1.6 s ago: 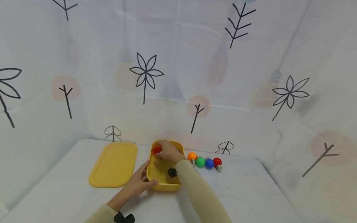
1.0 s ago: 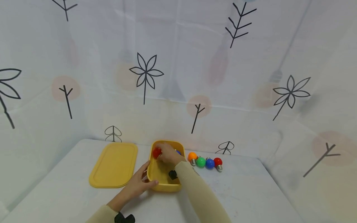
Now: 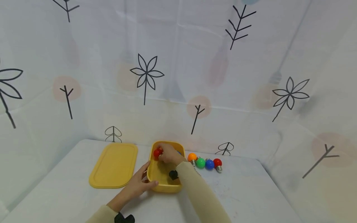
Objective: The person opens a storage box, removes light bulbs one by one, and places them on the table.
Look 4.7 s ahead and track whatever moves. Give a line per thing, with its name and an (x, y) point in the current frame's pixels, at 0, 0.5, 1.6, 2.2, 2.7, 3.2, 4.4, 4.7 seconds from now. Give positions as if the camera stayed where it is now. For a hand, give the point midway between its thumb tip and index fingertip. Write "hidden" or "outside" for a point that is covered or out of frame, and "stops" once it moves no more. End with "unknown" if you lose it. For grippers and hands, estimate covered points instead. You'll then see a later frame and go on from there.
red light bulb: (158, 152) (158, 150) (189, 160) (201, 167) (203, 171) stops
right hand: (162, 155) (164, 152) (195, 162) (206, 168) (207, 173) (207, 174) (199, 165) (193, 160)

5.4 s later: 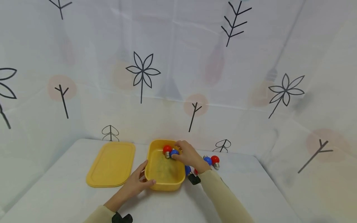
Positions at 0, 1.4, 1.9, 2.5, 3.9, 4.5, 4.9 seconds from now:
blue light bulb: (175, 154) (172, 155) (168, 160) (167, 162) (189, 162) (203, 166) (208, 168)
right hand: (177, 152) (173, 157) (169, 163) (168, 165) (190, 164) (205, 168) (211, 170)

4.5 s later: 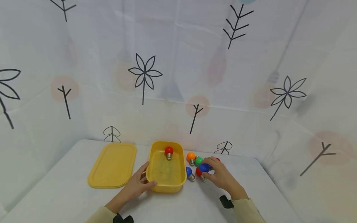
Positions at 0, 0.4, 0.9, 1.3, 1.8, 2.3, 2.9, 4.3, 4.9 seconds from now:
blue light bulb: (205, 168) (210, 170) (212, 173) (212, 175) (210, 175) stops
right hand: (206, 170) (212, 172) (214, 175) (213, 177) (211, 177) (211, 174) (199, 161) (173, 149) (169, 151)

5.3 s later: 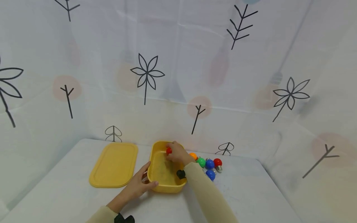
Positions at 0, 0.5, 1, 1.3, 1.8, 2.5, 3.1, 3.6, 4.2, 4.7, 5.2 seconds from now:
red light bulb: (169, 151) (164, 157) (164, 157) (163, 154) (167, 150) (186, 155) (205, 160) (215, 165) (220, 170) (222, 174) (222, 174)
right hand: (170, 153) (166, 160) (165, 160) (165, 156) (168, 153) (187, 159) (206, 164) (216, 168) (221, 173) (223, 176) (224, 176)

